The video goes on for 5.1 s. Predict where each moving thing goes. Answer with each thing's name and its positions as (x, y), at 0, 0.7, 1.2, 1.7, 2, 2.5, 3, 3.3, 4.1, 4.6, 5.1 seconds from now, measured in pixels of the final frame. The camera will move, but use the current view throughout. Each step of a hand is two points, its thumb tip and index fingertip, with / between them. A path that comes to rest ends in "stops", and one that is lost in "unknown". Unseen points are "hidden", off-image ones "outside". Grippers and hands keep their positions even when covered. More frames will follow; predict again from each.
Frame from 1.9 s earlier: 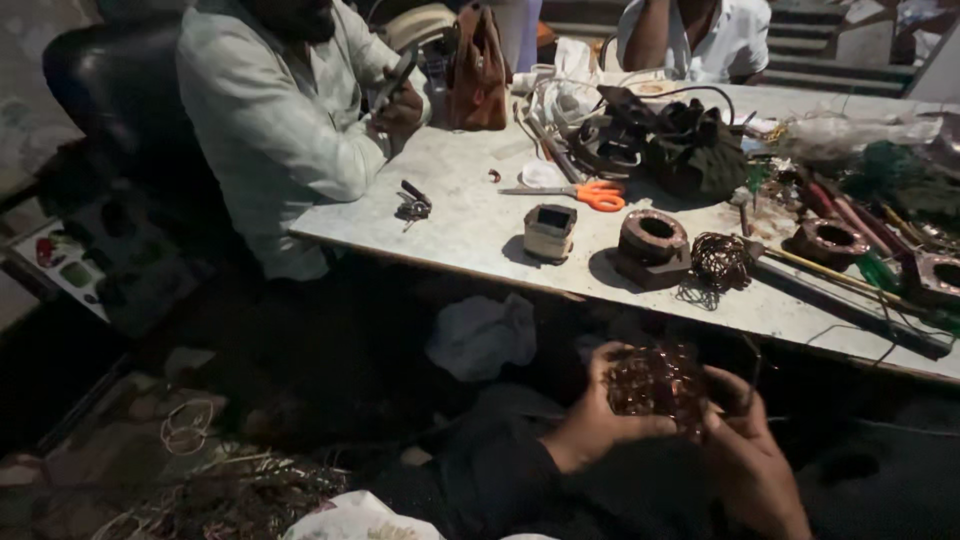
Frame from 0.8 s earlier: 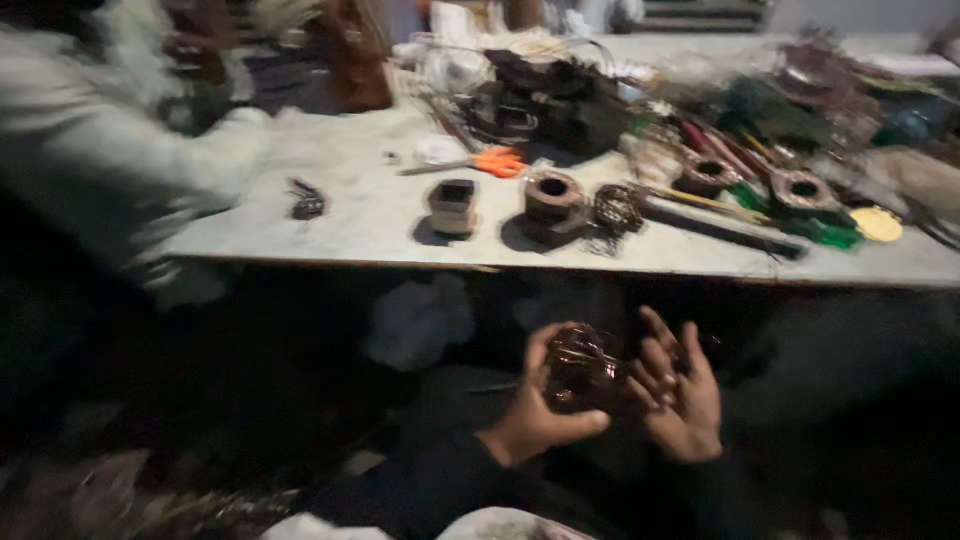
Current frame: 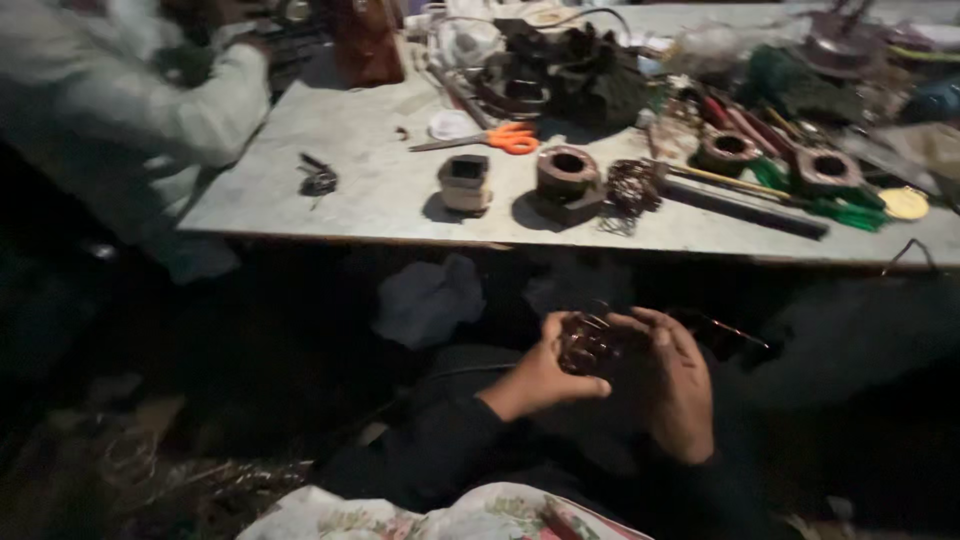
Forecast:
large tangled copper wire bundle: (594, 343) (632, 399) (632, 398) (645, 480) (595, 456) (607, 468) (632, 340) (625, 339) (647, 356) (667, 366) (633, 398)
left hand: (604, 388)/(578, 313) (620, 423)/(631, 383) (599, 385)/(630, 406) (596, 465)/(611, 497) (530, 456)/(589, 471) (543, 487)/(648, 449) (613, 398)/(617, 312) (610, 380)/(596, 295) (617, 373)/(633, 360) (628, 413)/(624, 296) (630, 408)/(655, 367)
right hand: (664, 328)/(636, 310) (657, 327)/(661, 362) (681, 334)/(694, 325) (792, 379)/(788, 376) (768, 435)/(738, 388) (795, 441)/(827, 379) (686, 419)/(706, 402) (637, 405)/(660, 386) (618, 391)/(614, 375) (643, 388)/(639, 357) (640, 409)/(639, 348)

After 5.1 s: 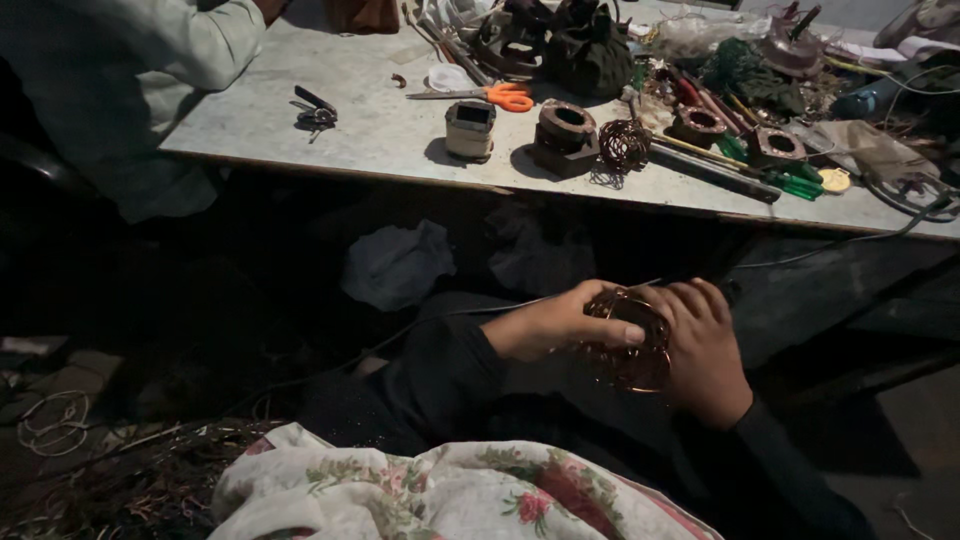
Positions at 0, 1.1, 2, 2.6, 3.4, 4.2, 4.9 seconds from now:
large tangled copper wire bundle: (629, 336) (615, 311) (619, 296) (624, 306) (602, 331) (579, 301) (561, 231)
left hand: (633, 338)/(644, 311) (629, 360)/(603, 263) (643, 355)/(605, 222) (639, 349)/(622, 248) (644, 406)/(583, 267) (618, 358)/(570, 308) (575, 266)/(571, 182)
right hand: (632, 348)/(633, 292) (635, 362)/(655, 298) (664, 332)/(669, 282) (657, 343)/(683, 288) (630, 345)/(636, 302) (604, 345)/(580, 308) (652, 327)/(645, 298)

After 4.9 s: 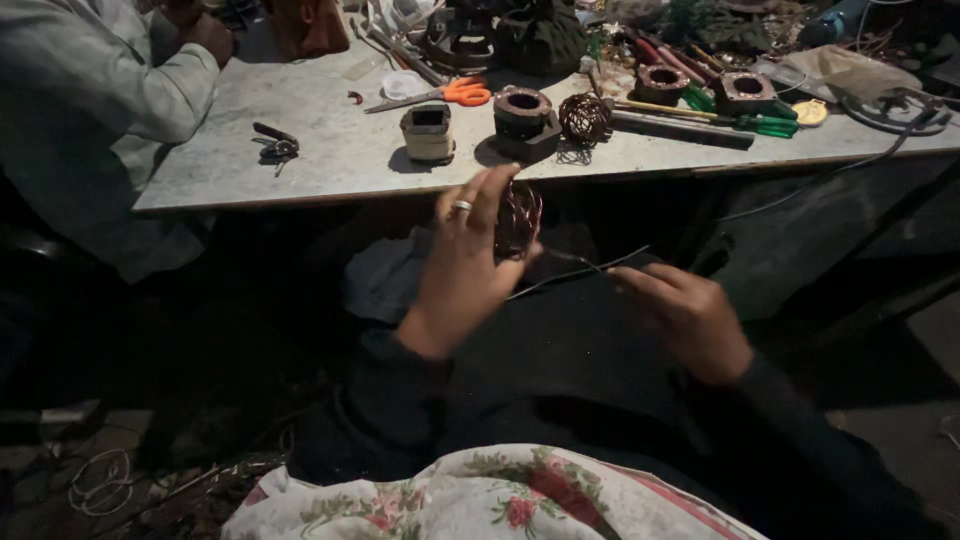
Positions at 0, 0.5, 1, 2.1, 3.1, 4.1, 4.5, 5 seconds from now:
large tangled copper wire bundle: (514, 219) (574, 352) (636, 346) (528, 232) (547, 251) (590, 307) (589, 295) (562, 276)
left hand: (538, 251)/(513, 169) (562, 406)/(618, 326) (606, 388)/(646, 276) (551, 250)/(496, 181) (548, 244)/(521, 209) (603, 351)/(578, 269) (609, 326)/(574, 257) (581, 298)/(548, 237)
right hand: (629, 299)/(617, 271) (673, 355)/(650, 326) (668, 281)/(653, 282) (585, 324)/(566, 327) (585, 381)/(619, 356) (617, 321)/(610, 269) (649, 292)/(603, 257) (626, 317)/(604, 272)

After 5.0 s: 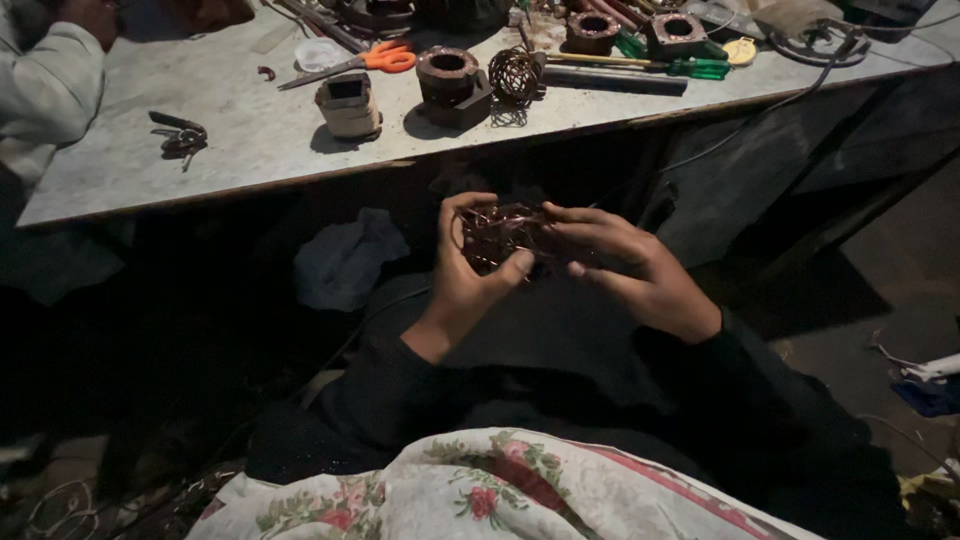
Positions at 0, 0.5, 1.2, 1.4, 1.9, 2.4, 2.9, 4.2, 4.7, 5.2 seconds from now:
large tangled copper wire bundle: (507, 240) (514, 244) (527, 266) (524, 267) (485, 183) (441, 205) (393, 198) (513, 95) (503, 30) (516, 22)
small copper wire ball: (514, 75) (514, 75) (514, 75) (514, 75) (514, 75) (514, 75) (514, 75) (514, 75) (514, 75) (546, 46)
left hand: (527, 260)/(489, 201) (536, 268)/(497, 200) (544, 290)/(525, 235) (542, 290)/(523, 232) (483, 239)/(468, 169) (434, 231)/(450, 217) (363, 211)/(405, 208) (525, 161)/(471, 76) (538, 67)/(506, 22) (516, 112)/(526, 63)
right hand: (574, 274)/(549, 231) (573, 272)/(565, 257) (558, 263)/(541, 211) (552, 264)/(529, 236) (493, 230)/(521, 148) (460, 230)/(465, 199) (407, 206)/(419, 192) (578, 172)/(554, 163) (573, 189)/(558, 183) (575, 193)/(559, 189)

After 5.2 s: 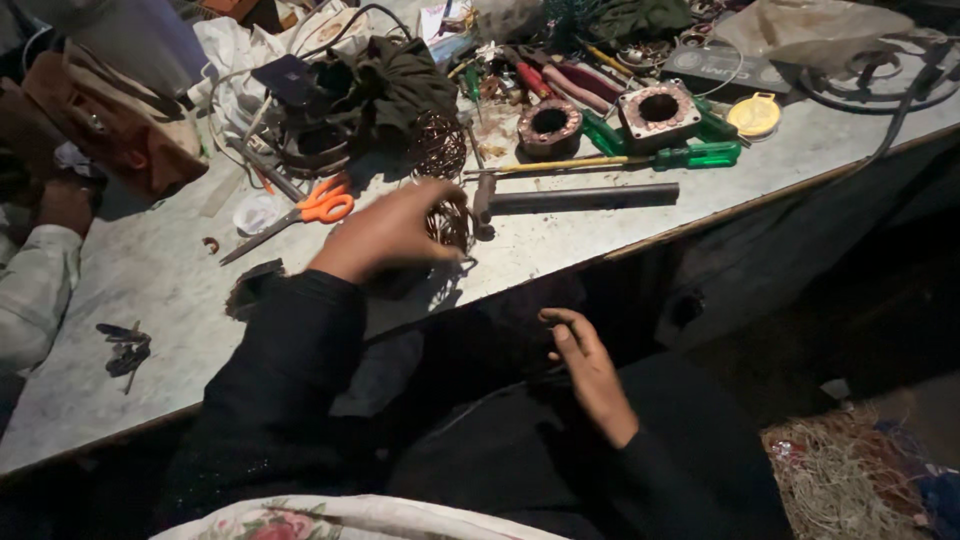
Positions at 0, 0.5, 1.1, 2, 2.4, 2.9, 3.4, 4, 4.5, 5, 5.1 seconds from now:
small copper wire ball: (447, 224) (400, 180) (387, 178) stops
round motor stator: (360, 235) (360, 235) (347, 216) (377, 174) (351, 183) stops
black bobbin with cream wrapping: (255, 288) (255, 288) (255, 288) (255, 288) (255, 288) (267, 296) (284, 304) (279, 310) (296, 309) stops
left hand: (458, 257)/(462, 188) (424, 172)/(385, 132) (372, 228)/(329, 176) (397, 159)/(337, 126) (334, 257)/(244, 223) (313, 300)/(194, 277) (281, 312)/(229, 276) (299, 330)/(293, 323) (324, 329)/(313, 334) (332, 328)/(312, 331) (321, 326)/(308, 326)
right hand: (561, 328)/(545, 313) (560, 332)/(547, 319) (548, 338)/(538, 324) (563, 335)/(559, 328) (540, 351)/(535, 338) (478, 366)/(476, 347) (424, 393)/(421, 367) (410, 404)/(405, 376) (404, 408)/(401, 382) (418, 418)/(419, 392) (424, 418)/(424, 393)

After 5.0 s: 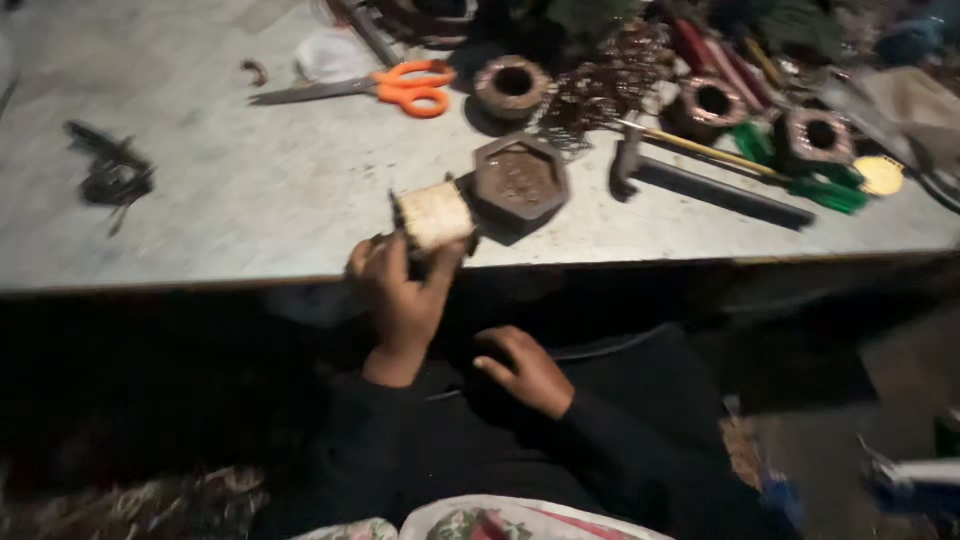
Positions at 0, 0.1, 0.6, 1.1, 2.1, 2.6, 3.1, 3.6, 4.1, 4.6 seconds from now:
black bobbin with cream wrapping: (434, 218) (435, 221) (428, 210) (403, 219) (388, 207) (373, 212) (374, 221) (397, 200) (395, 207) (400, 217)
left hand: (456, 248)/(422, 243) (448, 242)/(420, 236) (438, 233)/(400, 215) (385, 233)/(379, 217) (338, 187)/(344, 190) (334, 202)/(344, 208) (332, 195)/(349, 208) (368, 182)/(378, 189) (380, 196)/(384, 196) (373, 187)/(384, 213)
right hand: (477, 363)/(479, 335) (481, 363)/(481, 338) (489, 364)/(488, 345) (488, 369)/(487, 351) (499, 381)/(500, 363) (506, 375)/(507, 360) (677, 285)/(686, 270) (854, 197)/(859, 191) (882, 185)/(886, 181) outside

